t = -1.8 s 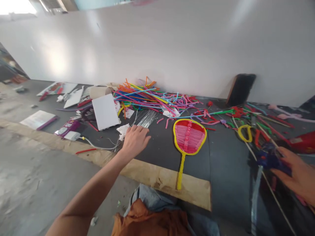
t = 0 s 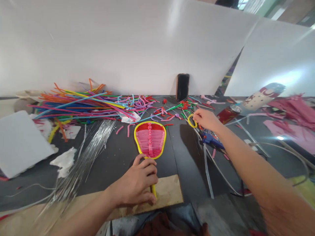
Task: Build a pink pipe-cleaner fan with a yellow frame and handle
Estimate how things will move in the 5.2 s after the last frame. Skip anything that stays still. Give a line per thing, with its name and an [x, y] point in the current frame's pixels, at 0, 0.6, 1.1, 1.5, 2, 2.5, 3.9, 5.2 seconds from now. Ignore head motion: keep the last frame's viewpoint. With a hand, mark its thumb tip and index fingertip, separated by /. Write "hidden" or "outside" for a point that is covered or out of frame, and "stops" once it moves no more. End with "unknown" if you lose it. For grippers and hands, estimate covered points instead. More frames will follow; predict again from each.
short pink pipe-cleaner piece: hidden hidden hidden hidden [169, 110] [181, 124] [168, 143] [175, 166]
left hand: [160, 202]/[156, 186] [155, 170]/[156, 171] [146, 162]/[146, 165] [148, 166]/[148, 167] [148, 161]/[148, 163] [146, 159]/[148, 159] [162, 148]/[163, 148] [165, 173]/[169, 168]
right hand: [194, 117]/[192, 118] [203, 121]/[202, 122] [154, 108]/[153, 110] [158, 105]/[158, 107] [169, 107]/[168, 108] [184, 125]/[181, 126] [173, 140]/[173, 143] [180, 160]/[176, 165]

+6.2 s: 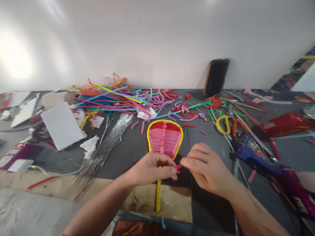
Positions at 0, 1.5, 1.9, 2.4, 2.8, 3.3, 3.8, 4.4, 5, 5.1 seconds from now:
short pink pipe-cleaner piece: [179, 167] [179, 166] [176, 158] [177, 161] [178, 166] [175, 159] [177, 167] [175, 159] [176, 164] [176, 162]
left hand: [180, 171]/[177, 176] [182, 172]/[177, 175] [176, 157]/[172, 161] [177, 157]/[175, 164] [183, 172]/[176, 173] [176, 157]/[174, 162] [180, 171]/[175, 173] [176, 157]/[173, 163] [180, 167]/[175, 170] [178, 163]/[174, 167]
right hand: [187, 162]/[181, 165] [186, 161]/[181, 163] [184, 160]/[180, 160] [186, 159]/[181, 162] [184, 161]/[180, 164] [181, 161]/[177, 163] [183, 163]/[178, 165] [181, 161]/[177, 161] [180, 163]/[178, 162] [179, 163]/[177, 163]

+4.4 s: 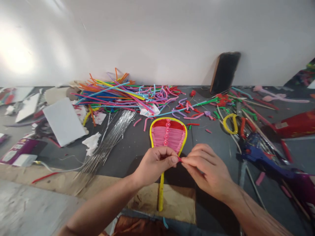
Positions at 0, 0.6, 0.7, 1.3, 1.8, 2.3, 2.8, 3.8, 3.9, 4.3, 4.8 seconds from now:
short pink pipe-cleaner piece: [180, 159] [181, 165] [180, 162] [183, 170] [180, 160] [184, 169] [180, 166] [180, 163] stops
left hand: [181, 158]/[177, 163] [185, 168]/[179, 170] [183, 164]/[178, 168] [186, 170]/[181, 172] [181, 158]/[178, 164] [189, 171]/[182, 174] [183, 165]/[179, 169] [184, 164]/[180, 170] [183, 164]/[179, 170] [179, 160]/[178, 165] [181, 162]/[180, 171]

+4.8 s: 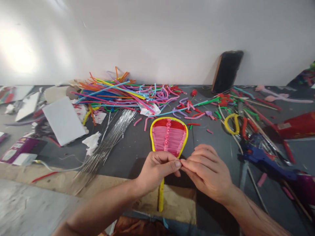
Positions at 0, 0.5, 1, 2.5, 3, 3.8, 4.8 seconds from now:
blue hot glue gun: [264, 157] [264, 157] [264, 157] [264, 157] [256, 154] [268, 175] [198, 175]
short pink pipe-cleaner piece: [180, 163] [182, 159] [177, 159] [172, 191] [169, 159] [161, 151] [160, 150]
left hand: [182, 163]/[181, 171] [184, 162]/[187, 165] [179, 154]/[176, 156] [173, 197]/[174, 194] [170, 156]/[169, 156] [162, 147]/[162, 150] [161, 146]/[161, 150]
right hand: [184, 164]/[181, 164] [187, 161]/[183, 160] [194, 153]/[188, 151] [174, 192]/[167, 189] [269, 169]/[267, 152] [237, 177]/[240, 158] [182, 178]/[178, 164]

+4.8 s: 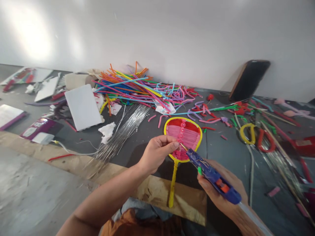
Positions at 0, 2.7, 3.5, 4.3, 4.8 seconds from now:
blue hot glue gun: [213, 176] [287, 181] hidden [287, 180] [259, 172]
short pink pipe-cleaner piece: [179, 146] [179, 148] [178, 150] [178, 150] [179, 153]
left hand: [182, 142]/[179, 147] [180, 160]/[183, 152] [183, 150]/[182, 148] [183, 153]/[181, 145] unknown
right hand: [200, 176]/[196, 162] [269, 179]/[260, 187] unknown

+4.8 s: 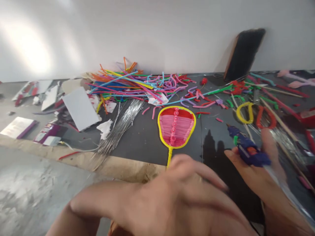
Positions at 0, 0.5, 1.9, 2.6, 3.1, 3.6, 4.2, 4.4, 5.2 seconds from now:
bundle of silver wires: [122, 125] [122, 125] [122, 125] [122, 125] [122, 125] [122, 125] [127, 129] [126, 130] [123, 134]
right hand: [225, 152]/[261, 128] [246, 161]/[259, 134] [177, 138]/[174, 139] [176, 147]/[172, 141] [179, 146]/[175, 139] [216, 159]/[222, 171] [215, 180]/[214, 182] [190, 161]/[189, 164] [142, 108]/[143, 111]

